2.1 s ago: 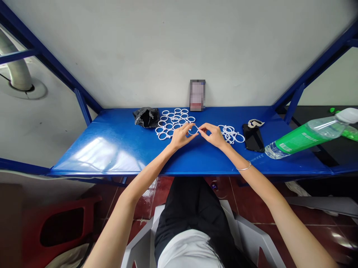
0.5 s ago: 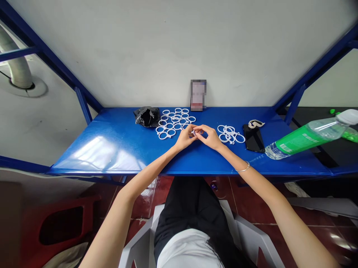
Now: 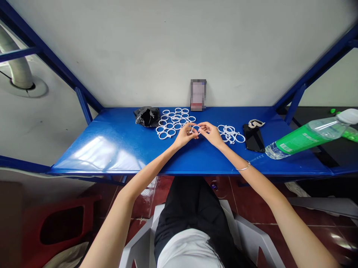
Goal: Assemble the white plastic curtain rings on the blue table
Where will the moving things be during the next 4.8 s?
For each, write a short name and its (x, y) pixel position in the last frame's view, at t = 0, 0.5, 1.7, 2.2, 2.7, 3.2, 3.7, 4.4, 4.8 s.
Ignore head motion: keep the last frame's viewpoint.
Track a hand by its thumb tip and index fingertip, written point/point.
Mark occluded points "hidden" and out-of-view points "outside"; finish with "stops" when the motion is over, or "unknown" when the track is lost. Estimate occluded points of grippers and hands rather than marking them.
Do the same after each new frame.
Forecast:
white plastic curtain ring: (195, 130) (200, 126) (184, 131) (180, 133) (180, 133) (180, 133) (180, 133) hidden hidden
white plastic curtain ring: hidden hidden hidden (222, 130) (204, 133) (201, 132) (201, 131) (197, 127) (193, 123)
white plastic curtain ring: hidden hidden hidden (223, 139) (211, 136) (208, 137) (208, 138) stops
left hand: (200, 134)/(197, 126) (199, 130)/(199, 130) (184, 135)/(183, 135) (180, 135)/(179, 134) (186, 143)/(186, 140) (201, 131)/(199, 128) (203, 126)/(201, 131) (197, 121)/(198, 125) (191, 117)/(192, 122)
right hand: (198, 129)/(197, 126) (202, 124)/(201, 122) (210, 124)/(207, 122) (222, 128)/(222, 126) (207, 129)/(206, 130) (203, 129)/(203, 129) (197, 137)/(199, 123) (207, 127)/(200, 125) (216, 125)/(210, 123)

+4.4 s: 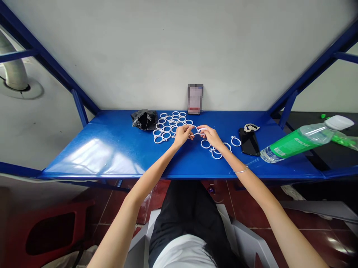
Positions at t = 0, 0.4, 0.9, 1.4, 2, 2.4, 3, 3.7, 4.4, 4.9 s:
left hand: (194, 124)/(195, 128) (188, 120)/(189, 125) (191, 122)/(192, 127) (195, 124)/(195, 128) (199, 134)/(196, 123) stops
right hand: (204, 130)/(197, 129) (212, 129)/(207, 127) (200, 130)/(197, 125) (198, 129)/(197, 129) (200, 128)/(200, 129) (201, 128)/(199, 130) (201, 128)/(200, 131) (200, 129)/(198, 127) (199, 129)/(198, 127) (201, 128)/(200, 130)

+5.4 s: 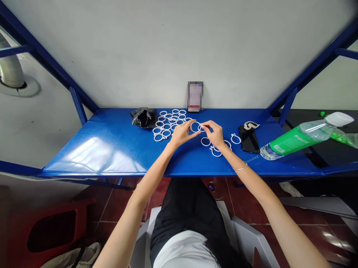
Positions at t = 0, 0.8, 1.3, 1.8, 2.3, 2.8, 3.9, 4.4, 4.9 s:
left hand: (200, 132)/(196, 121) (199, 125)/(195, 130) (196, 120)/(196, 130) (201, 131)/(198, 122) stops

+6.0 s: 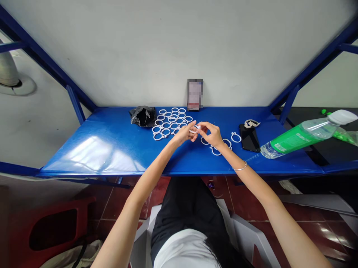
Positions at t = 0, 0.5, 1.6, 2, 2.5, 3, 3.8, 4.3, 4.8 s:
left hand: (197, 120)/(198, 133) (204, 133)/(201, 126) (200, 134)/(198, 137) (197, 128)/(196, 139) (195, 123)/(197, 137) (196, 126)/(197, 136) (195, 125)/(197, 134) (200, 131)/(196, 135) (200, 132)/(196, 137)
right hand: (197, 130)/(196, 127) (199, 126)/(202, 130) (198, 132)/(201, 137) (197, 132)/(200, 139) (197, 128)/(199, 136) (197, 128)/(198, 136) (198, 127)/(201, 134) (197, 127)/(199, 135) (196, 128)/(198, 136)

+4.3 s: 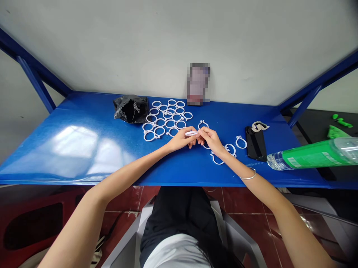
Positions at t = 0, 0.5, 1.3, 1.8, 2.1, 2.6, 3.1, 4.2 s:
left hand: (202, 134)/(196, 138) (202, 135)/(196, 140) (202, 135)/(195, 141) (202, 138)/(194, 140) (201, 136)/(195, 134) (201, 136)/(193, 133) (203, 140)/(195, 132) (202, 142)/(196, 133)
right hand: (198, 130)/(200, 137) (197, 131)/(198, 138) (198, 131)/(198, 138) (197, 132)/(197, 137) (199, 130)/(197, 133) (198, 132)/(195, 131) (197, 132)/(196, 131) (198, 133)/(197, 134)

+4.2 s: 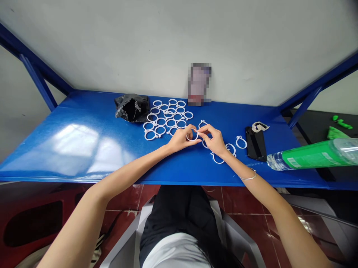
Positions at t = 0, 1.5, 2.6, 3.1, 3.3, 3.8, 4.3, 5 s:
white plastic curtain ring: (192, 135) (192, 135) (191, 134) (191, 135) (191, 134) (193, 130) (192, 129) (194, 127)
left hand: (202, 141)/(196, 133) (202, 141)/(196, 134) (201, 138)/(194, 135) (195, 127)/(192, 142) (194, 126)/(192, 140) (201, 136)/(197, 126) (201, 135)/(197, 123) (200, 134)/(195, 120)

